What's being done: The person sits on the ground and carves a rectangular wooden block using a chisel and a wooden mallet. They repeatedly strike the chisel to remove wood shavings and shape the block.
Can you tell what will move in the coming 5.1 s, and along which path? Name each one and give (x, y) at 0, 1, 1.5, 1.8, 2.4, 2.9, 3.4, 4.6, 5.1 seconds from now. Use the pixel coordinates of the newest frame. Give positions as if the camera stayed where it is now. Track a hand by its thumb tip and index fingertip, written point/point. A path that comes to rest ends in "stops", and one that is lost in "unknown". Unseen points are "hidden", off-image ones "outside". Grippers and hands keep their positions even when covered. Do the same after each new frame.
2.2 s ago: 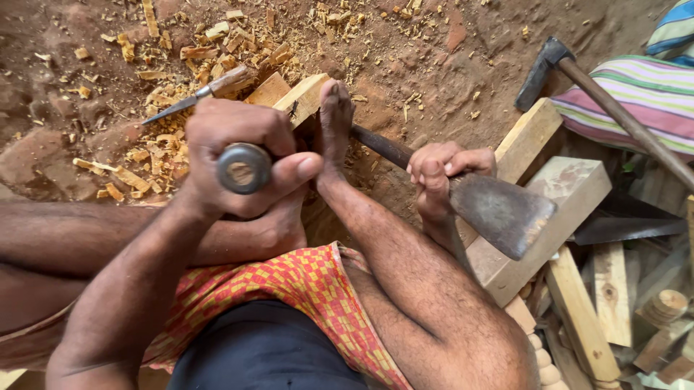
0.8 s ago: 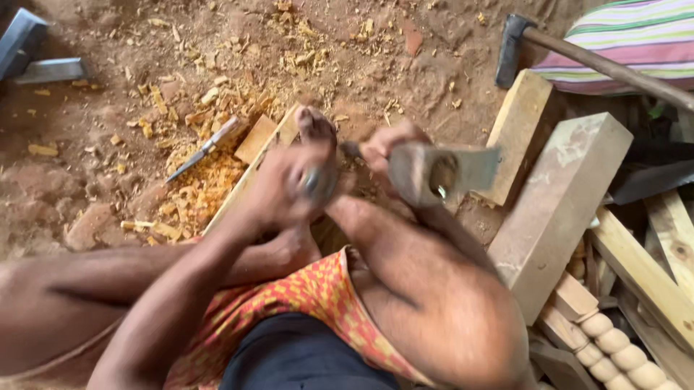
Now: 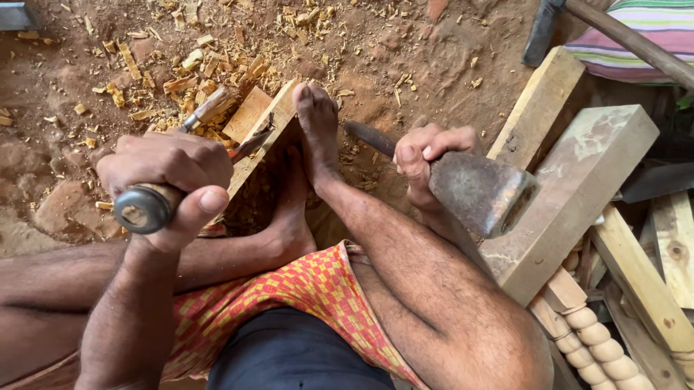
wide chisel with red neck and grey handle: (190, 184) (235, 131) (312, 88) (321, 80) (303, 97) (170, 128) (250, 154) (299, 145) (295, 102)
adze with heavy iron head and dark handle: (461, 186) (452, 146) (556, 123) (453, 108) (451, 125) (455, 167) (493, 169) (558, 124) (415, 101)
left hand: (220, 187)/(199, 205) (294, 123)/(268, 136) (334, 106)/(320, 97) (347, 95)/(340, 75) (335, 91)/(315, 75) (196, 105)/(198, 130) (292, 156)/(259, 163) (343, 150)/(325, 139) (341, 125)/(344, 96)
right hand: (301, 107)/(298, 104) (312, 103)/(308, 88) (403, 139)/(408, 104) (378, 115)/(390, 75) (379, 129)/(396, 100) (390, 140)/(419, 133) (446, 148)/(469, 140) (404, 132)/(429, 114) (394, 103)/(398, 81)

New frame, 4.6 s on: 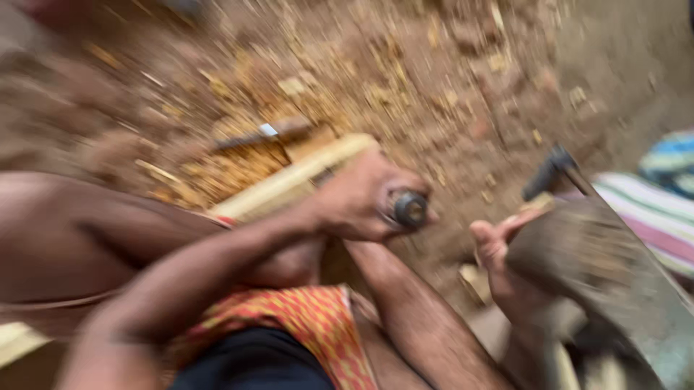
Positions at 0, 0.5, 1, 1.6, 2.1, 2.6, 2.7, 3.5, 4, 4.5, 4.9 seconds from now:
wide chisel with red neck and grey handle: (406, 208) (388, 193) (360, 254) (338, 216) (368, 226) (220, 144) (221, 140) (218, 128) stops
narrow chisel with wooden handle: (264, 133) (264, 133) (264, 133) (264, 133) (264, 133) (264, 133) (264, 133) (264, 133) (264, 133) (291, 113) (369, 138)
adze with heavy iron head and dark handle: (580, 265) (469, 205) (473, 239) (474, 210) (486, 207) (487, 229) (481, 229) (487, 217) (478, 205) (472, 189) (486, 210)
left hand: (425, 223)/(411, 208) (408, 200)/(419, 180) (370, 257)/(375, 253) (353, 188)/(340, 195) (380, 186)/(349, 136) (313, 120)/(291, 115) (311, 116)/(290, 115) (293, 130)/(295, 120) (278, 129)/(281, 127) (285, 101)/(285, 100) (373, 122)/(366, 116)
right hand: (457, 225)/(484, 221) (452, 200)/(462, 186) (432, 214)/(439, 218) (439, 184)/(449, 188) (444, 183)/(462, 186) (447, 198)/(463, 203) (438, 200)/(456, 201) (443, 193)/(458, 194) (434, 184)/(448, 183) (428, 175)/(447, 172) (440, 188)/(457, 188)

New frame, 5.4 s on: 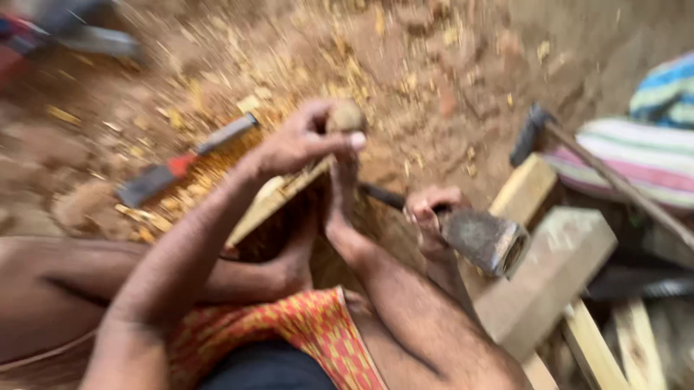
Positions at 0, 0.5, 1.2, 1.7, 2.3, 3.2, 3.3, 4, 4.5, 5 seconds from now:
narrow chisel with wooden handle: (345, 121) (318, 115) (292, 112) (300, 115) (346, 156) (313, 189) (382, 111) (334, 144) (340, 157) (362, 153)
adze with heavy iron head and dark handle: (464, 229) (491, 256) (497, 252) (499, 253) (506, 204) (379, 196) (422, 232) (486, 226) (490, 241) (506, 206)
left hand: (359, 149)/(355, 137) (362, 143)/(353, 125) (335, 97)/(323, 106) (349, 112)/(331, 119) (375, 168)/(353, 167) (362, 167)/(354, 164) (394, 112)/(383, 117) (358, 176)/(342, 161) (381, 181)/(360, 177) (392, 172)/(385, 158)
right hand: (423, 212)/(431, 206) (453, 234)/(456, 227) (455, 231)/(461, 222) (455, 229)/(462, 221) (449, 182)/(458, 179) (335, 185)/(336, 166) (320, 165)/(323, 150) (339, 165)/(333, 160) (437, 207)/(456, 204) (437, 192)/(455, 182)

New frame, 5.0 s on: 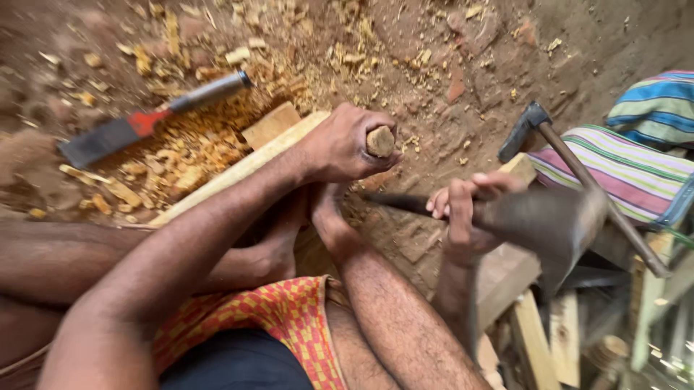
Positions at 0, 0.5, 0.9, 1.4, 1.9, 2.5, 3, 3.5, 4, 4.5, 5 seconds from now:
narrow chisel with wooden handle: (378, 142) (361, 126) (374, 108) (343, 100) (254, 129) (268, 128) (267, 133) (268, 135) (277, 134) (286, 130) (299, 123)
adze with heavy iron head and dark handle: (515, 219) (478, 187) (466, 219) (460, 205) (438, 188) (433, 189) (432, 192) (442, 194) (444, 200) (448, 202) (479, 234)
left hand: (398, 162)/(391, 143) (372, 150)/(356, 144) (380, 114)/(371, 113) (362, 107)/(344, 106) (265, 162)/(254, 145) (259, 129)/(256, 139) (259, 130)/(259, 137) (263, 126)/(257, 135) (270, 125)/(265, 136) (288, 118)/(276, 125) (344, 151)/(317, 143)
right hand: (445, 191)/(466, 184) (416, 189)/(425, 179) (426, 196)/(432, 191) (420, 185)/(420, 182) (378, 150)/(379, 118) (347, 140)/(357, 112) (336, 141)/(347, 110) (342, 128)/(350, 103) (346, 136)/(353, 110) (321, 131)/(329, 107) (338, 131)/(343, 121)

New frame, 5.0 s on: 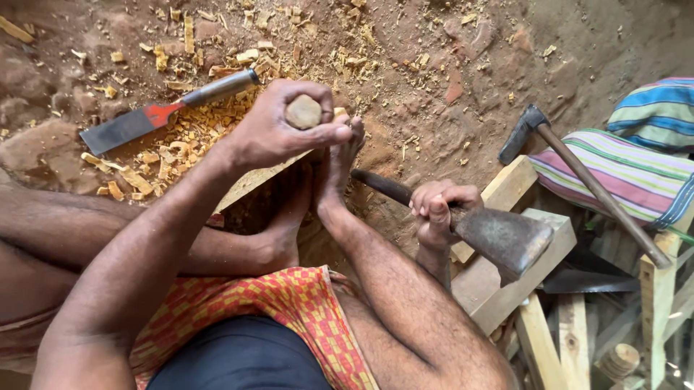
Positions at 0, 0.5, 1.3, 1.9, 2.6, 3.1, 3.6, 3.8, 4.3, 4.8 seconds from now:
narrow chisel with wooden handle: (304, 113) (341, 158) (262, 190) (261, 181) (251, 174) (268, 124) (268, 117) (275, 128) (244, 182) (251, 177)
adze with heavy iron head and dark handle: (479, 230) (483, 228) (466, 211) (470, 195) (468, 187) (483, 216) (497, 254) (496, 254) (469, 227) (469, 183)
left hand: (345, 138)/(320, 132) (357, 193)/(335, 178) (317, 220)/(314, 199) (276, 192)/(265, 202) (250, 178)/(251, 170) (278, 149)/(279, 111) (304, 131)/(294, 118) (301, 140)/(300, 135) (224, 197)/(228, 212) (243, 186)/(247, 200)
right hand: (341, 131)/(346, 123) (336, 134)/(324, 126) (349, 138)/(344, 117) (327, 134)/(343, 113) (362, 146)/(350, 116) (340, 134)/(353, 118) (345, 129)/(347, 125) (346, 130)/(351, 127) (365, 149)/(347, 120) (352, 136)/(348, 109)

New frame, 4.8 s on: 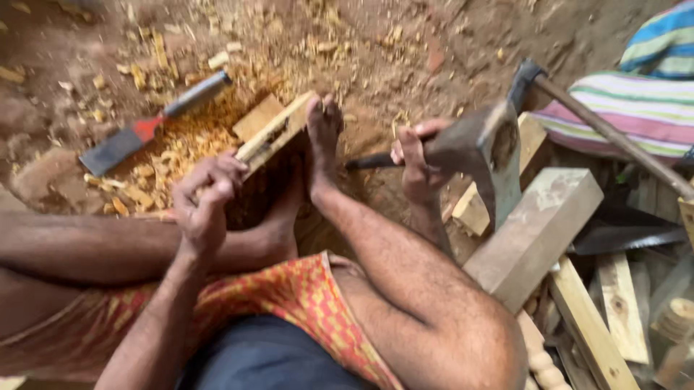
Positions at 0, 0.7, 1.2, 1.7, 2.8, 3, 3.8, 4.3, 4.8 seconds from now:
narrow chisel with wooden handle: (230, 171) (233, 176) (246, 162) (231, 168) (271, 117) (296, 128) (303, 114) (283, 141) (242, 176)
adze with heavy iron head and dark handle: (466, 149) (474, 168) (468, 153) (474, 149) (493, 195) (493, 191) (431, 126) (376, 153) (471, 190)
left hand: (223, 180)/(230, 194) (227, 186)/(235, 197) (236, 170)/(234, 158) (230, 170)/(236, 171) (313, 127)/(295, 127) (332, 146)/(312, 130) (323, 134)/(317, 122) (309, 149)/(301, 142) (263, 187)/(246, 205)
right hand: (341, 124)/(330, 97) (336, 131)/(330, 99) (351, 129)/(326, 101) (394, 124)/(404, 113) (445, 172)/(464, 169) (442, 176)/(458, 168) (389, 127)/(401, 104) (286, 111)/(287, 98) (324, 117)/(333, 105)

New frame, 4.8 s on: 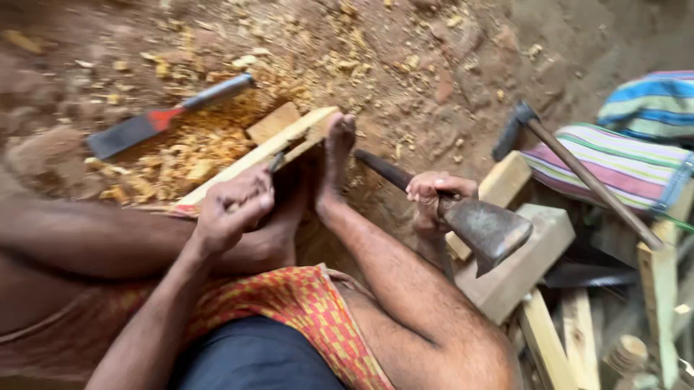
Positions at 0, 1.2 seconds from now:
narrow chisel with wooden handle: (258, 182) (295, 112)
adze with heavy iron head and dark handle: (466, 219) (486, 235)
left hand: (278, 196)/(257, 212) (346, 134)/(319, 117)
right hand: (336, 131)/(343, 120) (330, 126)/(327, 126)

